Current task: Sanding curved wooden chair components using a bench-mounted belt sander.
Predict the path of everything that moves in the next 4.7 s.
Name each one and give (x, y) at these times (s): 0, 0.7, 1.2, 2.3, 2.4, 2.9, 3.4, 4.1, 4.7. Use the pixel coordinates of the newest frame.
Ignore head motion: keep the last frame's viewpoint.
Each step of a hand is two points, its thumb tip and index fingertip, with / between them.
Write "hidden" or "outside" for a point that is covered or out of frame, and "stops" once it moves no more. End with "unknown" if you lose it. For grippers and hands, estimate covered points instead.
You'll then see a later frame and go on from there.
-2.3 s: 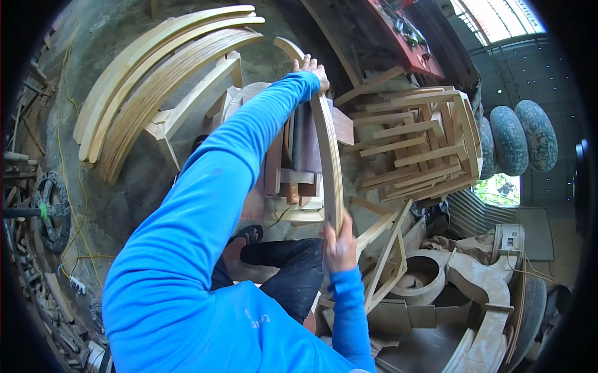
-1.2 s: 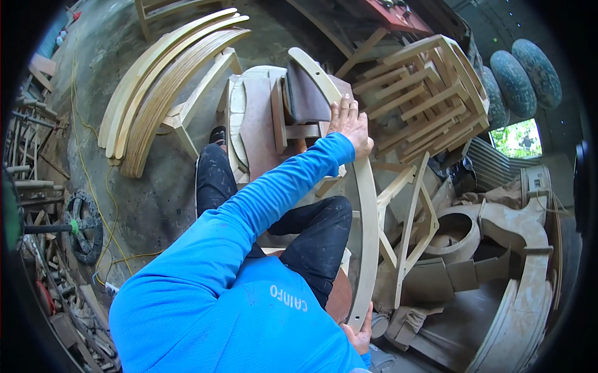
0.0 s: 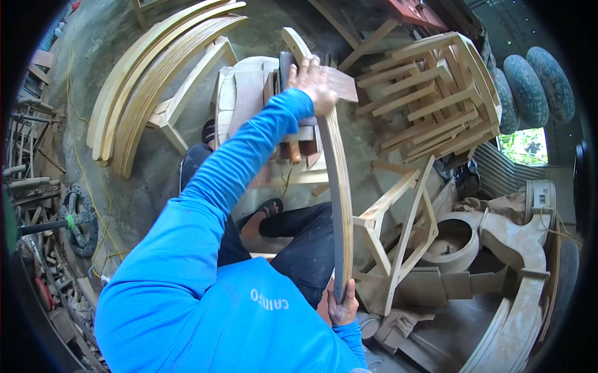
curved wooden chair rail: (335, 159) (345, 179) (329, 105) (310, 118) (314, 128) (309, 91) (313, 40) (307, 132) (312, 91)
left hand: (331, 93)/(322, 67) (339, 100)/(327, 73) (300, 51)/(301, 51) (320, 75)/(320, 46) (325, 99)/(327, 71) (316, 46)/(311, 17) outside (314, 92)/(307, 62) (311, 54)/(299, 31)
right hand: (329, 292)/(354, 279) (335, 319)/(365, 306) (350, 236)/(365, 212) (291, 214)/(307, 203) (288, 231)/(303, 219) (297, 181)/(314, 169) (301, 97)/(320, 82) (294, 228)/(307, 215) (310, 192)/(320, 170)

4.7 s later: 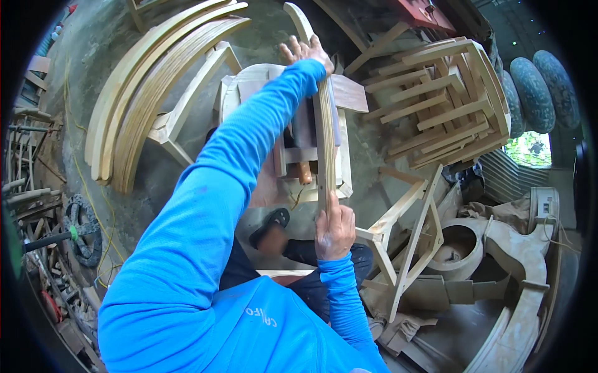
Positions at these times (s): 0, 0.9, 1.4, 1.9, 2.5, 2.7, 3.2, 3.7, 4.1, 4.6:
curved wooden chair rail: (324, 107) (315, 48) (330, 121) (334, 193) (324, 84) (333, 113) (371, 244) (388, 288) (377, 232) (336, 149)
left hand: (321, 63)/(308, 37) (317, 42)/(316, 42) (331, 97)/(320, 67) (351, 240)/(333, 189) (324, 63)/(311, 41) (341, 99)/(323, 71) (360, 267)/(367, 249) (396, 313)/(400, 290) (400, 216)/(373, 200) (344, 96)/(344, 75)
right hand: (322, 215)/(334, 195) (323, 71)/(324, 55) (331, 225)/(340, 195) (349, 322)/(367, 304) (355, 157)/(355, 124) (366, 197)/(369, 164) (419, 358)/(429, 346) outside/(467, 365) (442, 361)/(452, 349) (347, 241)/(362, 243)

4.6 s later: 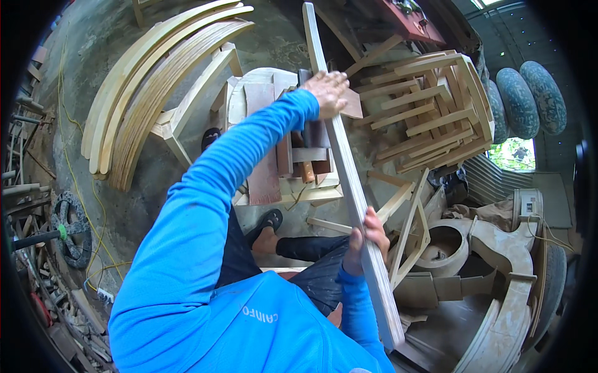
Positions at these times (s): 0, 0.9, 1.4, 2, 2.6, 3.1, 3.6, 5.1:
curved wooden chair rail: (340, 149) (374, 245) (379, 252) (349, 210) (392, 221) (479, 148) (425, 204) (343, 210)
left hand: (345, 101)/(345, 81) (357, 160)/(349, 126) (354, 153)/(347, 125) (337, 125)/(336, 100) (363, 132)/(353, 114) (404, 125)/(392, 126) (372, 124)/(366, 126) (338, 139)/(331, 107)
right hand: (354, 231)/(368, 232) (417, 370)/(431, 362) (430, 372)/(443, 367) (377, 339)/(392, 333) (463, 348)/(477, 334) unknown

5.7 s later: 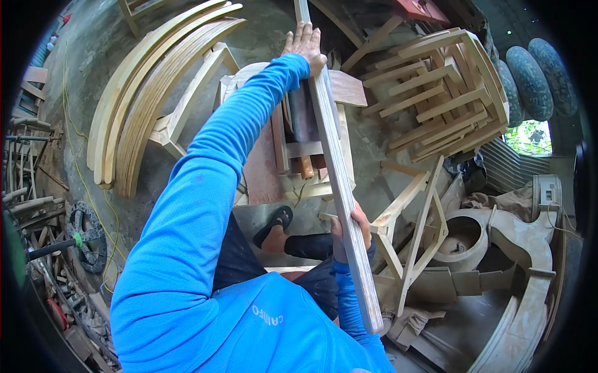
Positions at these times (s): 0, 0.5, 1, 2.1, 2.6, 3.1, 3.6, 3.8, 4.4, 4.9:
curved wooden chair rail: (331, 140) (328, 164) (331, 197) (319, 84) (322, 97) (334, 194) (316, 99) (316, 77) (302, 32) (319, 55)
left hand: (321, 55)/(315, 28) (327, 89)/(321, 55) (328, 121)/(319, 84) (317, 16)/outside (322, 59)/(314, 29) (348, 197)/(336, 153) (323, 65)/(313, 32) (320, 36)/(308, 6) outside (318, 29)/(295, 9)
right hand: (333, 221)/(352, 211) (342, 318)/(355, 276) (364, 353)/(379, 335) (331, 171)/(343, 150) (338, 195)/(351, 175) (364, 336)/(374, 321) (332, 199)/(343, 180) (324, 155)/(337, 138) (309, 74)/(321, 62) (320, 104)/(333, 89)

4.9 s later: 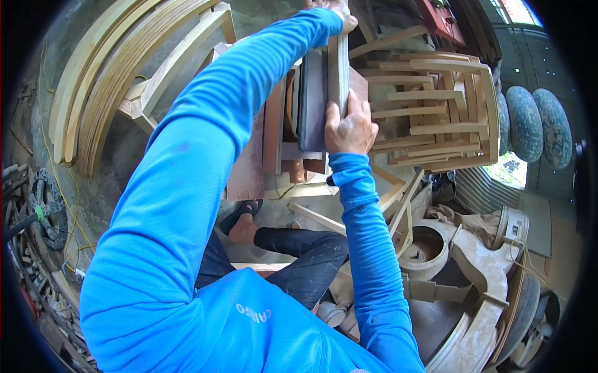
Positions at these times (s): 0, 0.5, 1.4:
curved wooden chair rail: (339, 47) (330, 111) outside
left hand: (344, 16)/outside (340, 88)/(323, 38) outside
right hand: (328, 105)/(346, 91) (321, 233)/(336, 216) (315, 50)/(339, 40)

